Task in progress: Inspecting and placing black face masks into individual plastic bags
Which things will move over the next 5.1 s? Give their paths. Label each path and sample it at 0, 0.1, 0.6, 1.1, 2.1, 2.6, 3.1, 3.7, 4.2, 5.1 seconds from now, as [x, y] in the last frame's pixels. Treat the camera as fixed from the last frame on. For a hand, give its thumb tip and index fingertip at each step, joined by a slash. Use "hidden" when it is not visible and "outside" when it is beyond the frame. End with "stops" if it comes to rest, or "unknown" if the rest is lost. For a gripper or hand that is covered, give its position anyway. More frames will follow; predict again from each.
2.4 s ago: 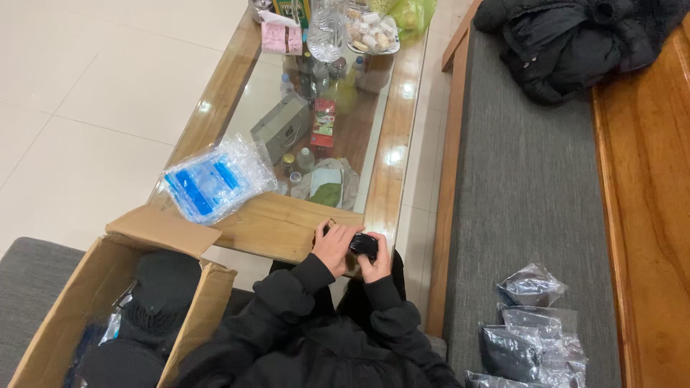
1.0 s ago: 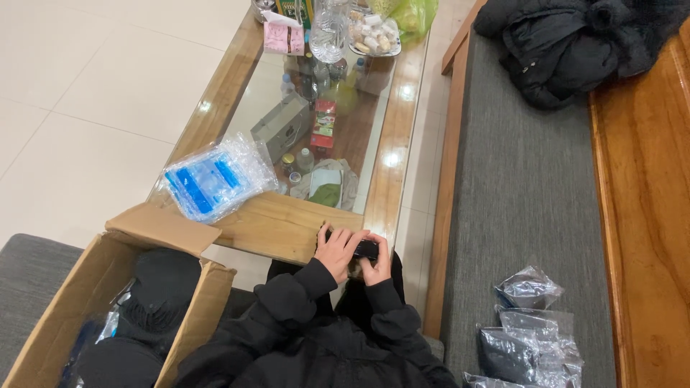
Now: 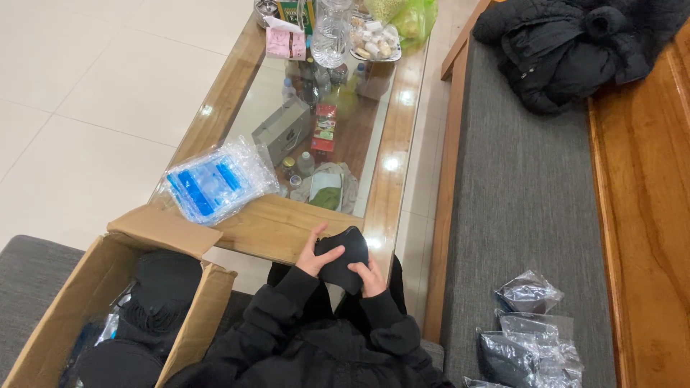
small stack of black face masks: [343, 258] [343, 258] [340, 255] [362, 253] [356, 258] [358, 259] [369, 248] [359, 236] [347, 245] [346, 249]
clear plastic bag with blue stripes: hidden hidden hidden hidden hidden [244, 187] [302, 234] [300, 231] [298, 232] [323, 211]
left hand: [344, 252]/[326, 223] [342, 251]/[333, 227] [341, 219]/[336, 231] [290, 208]/[270, 183] [241, 205]/[238, 204] [261, 206]/[266, 185] [328, 253]/[319, 253] [316, 238]/[316, 235] [321, 243]/[316, 239] [331, 243]/[333, 233]
right hand: [348, 263]/[352, 251] [347, 263]/[352, 250] [345, 262]/[353, 241] [364, 254]/[370, 254] [365, 262]/[373, 261] [364, 261]/[371, 258] [374, 251]/[383, 242] [362, 240]/[372, 231] [344, 250]/[353, 236] [339, 249]/[346, 237]

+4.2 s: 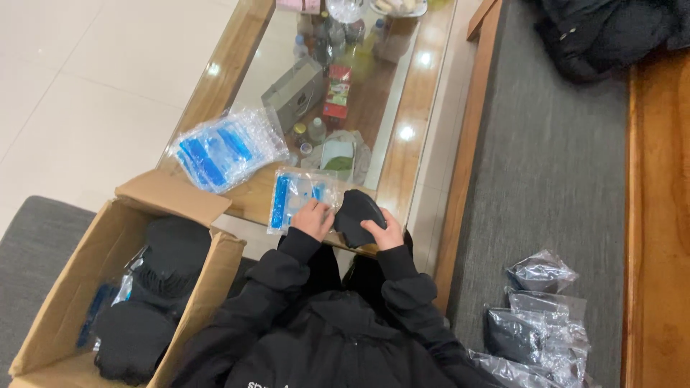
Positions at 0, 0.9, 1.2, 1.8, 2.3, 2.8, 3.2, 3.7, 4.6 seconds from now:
small stack of black face masks: [359, 217] [359, 221] [357, 215] [378, 210] [401, 219] [426, 233] [415, 231] [390, 221] [378, 237]
clear plastic bag with blue stripes: [308, 202] [336, 181] [335, 192] [359, 194] [403, 201] [433, 212] [417, 213] [384, 200] [370, 234]
clear plastic bag with blue stripes: hidden hidden hidden [342, 202] [355, 193] [359, 194] [306, 169] [268, 176] [268, 176]
left hand: [333, 213]/[327, 210] [342, 215]/[345, 204] [345, 220]/[351, 203] [299, 200]/[294, 180] [345, 206]/[346, 190] [344, 198]/[331, 164] [291, 173]/[283, 144] [332, 207]/[294, 170] [339, 223]/[342, 196]
right hand: [356, 222]/[365, 207] [351, 221]/[358, 209] [350, 218]/[358, 205] [387, 204]/[387, 210] [417, 220]/[411, 219] [438, 231]/[429, 227] [428, 229]/[420, 225] [403, 220]/[402, 221] [393, 234]/[401, 210]

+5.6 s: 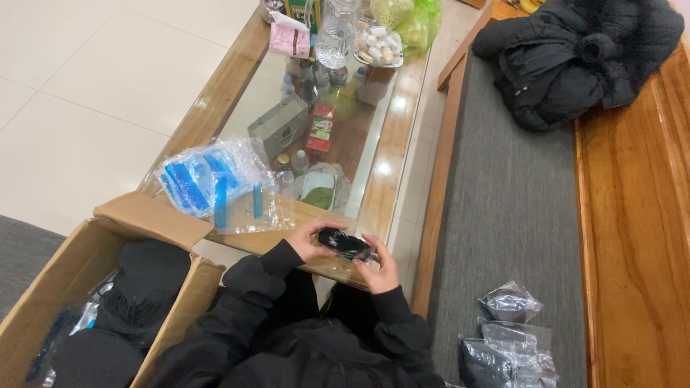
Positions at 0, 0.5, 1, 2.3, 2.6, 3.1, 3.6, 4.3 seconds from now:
small stack of black face masks: [344, 242] [354, 244] [384, 258] [492, 357] [484, 357] stops
clear plastic bag with blue stripes: [344, 244] [355, 245] [384, 258] [493, 355] [477, 354] stops
thick stack of black face masks: [95, 361] [95, 361] [95, 361] [95, 361] [95, 361] [95, 361] [80, 370] [88, 368]
left hand: [339, 259]/[344, 226] [347, 254]/[354, 226] [390, 286]/[394, 241] outside outside [88, 290]/[83, 268] [90, 356]/[70, 315] [86, 368]/[70, 336]
right hand: [351, 263]/[364, 234] [355, 266]/[385, 230] [382, 264]/[396, 258] [494, 360]/[519, 380] [495, 358]/[528, 369] [338, 305]/[333, 300] stops

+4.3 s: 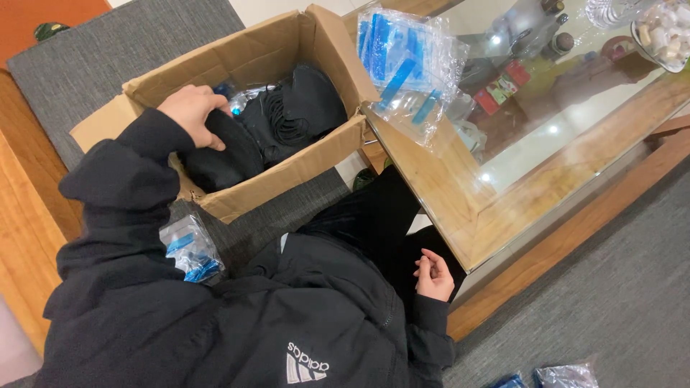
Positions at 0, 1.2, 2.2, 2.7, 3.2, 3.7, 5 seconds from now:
thick stack of black face masks: [223, 151] [473, 225] [480, 218] [436, 208] [439, 203] [427, 202] [421, 191]
single black face mask: hidden hidden hidden hidden hidden [454, 214] [482, 220]
left hand: [222, 149]/[225, 115] [478, 245]/[510, 210] [436, 240]/[440, 211] [447, 217]/[446, 214] [448, 223]/[440, 202] [440, 223]/[433, 201] [427, 209]/[425, 189]
right hand: [425, 256]/[423, 251] [469, 239]/[491, 230] [475, 238]/[490, 237] [446, 236]/[473, 232] [448, 243]/[485, 235] [449, 240]/[453, 233] [465, 239]/[481, 232]

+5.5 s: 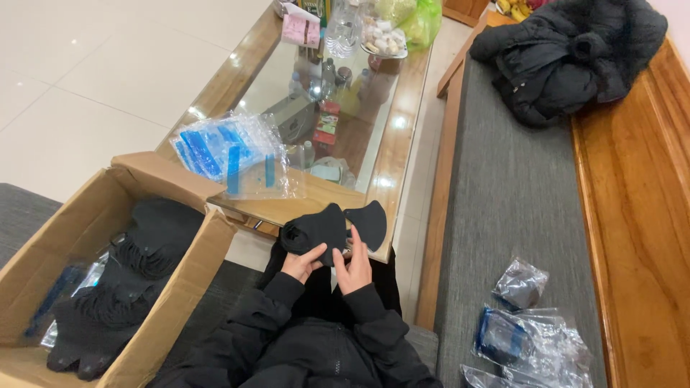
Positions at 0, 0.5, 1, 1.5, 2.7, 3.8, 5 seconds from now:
single black face mask: hidden hidden [331, 228] [328, 224] [365, 218] stops
left hand: [327, 244]/[312, 226] [331, 248]/[316, 234] [331, 248]/[318, 233] [329, 247]/[318, 234] [322, 244]/[318, 230] [337, 256]/[325, 239] [327, 246]/[318, 233]
right hand: [335, 252]/[353, 227] [338, 254]/[350, 229] [335, 255]/[338, 244] [341, 248]/[343, 244] [369, 239]/[375, 231] [340, 236]/[350, 213] [339, 246]/[340, 240]

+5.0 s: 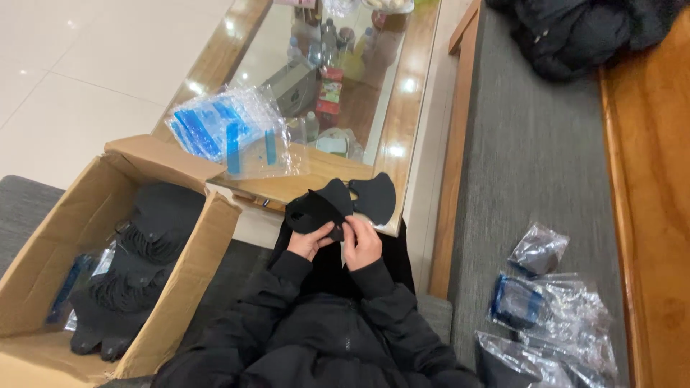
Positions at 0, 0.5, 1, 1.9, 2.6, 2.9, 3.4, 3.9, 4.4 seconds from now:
single black face mask: [325, 209] [374, 194] [373, 194] [378, 197] [378, 197] [378, 197] [378, 197] [378, 197] hidden
single black face mask: hidden hidden hidden hidden hidden hidden [333, 209] [357, 200] [373, 196]
left hand: [334, 223]/[324, 210] [319, 218]/[316, 207] [328, 220]/[328, 213] [333, 224]/[324, 207] [342, 227]/[323, 210] [342, 228]/[326, 212] [341, 230]/[326, 211] [330, 224]/[325, 210] [321, 223]/[321, 210]
right hand: [345, 223]/[346, 217] [381, 214]/[384, 213] [378, 219]/[383, 208] [342, 231]/[360, 206] [344, 233]/[357, 206] [346, 232]/[356, 206] [343, 232]/[345, 225] [371, 214]/[375, 212] [387, 209]/[395, 206]

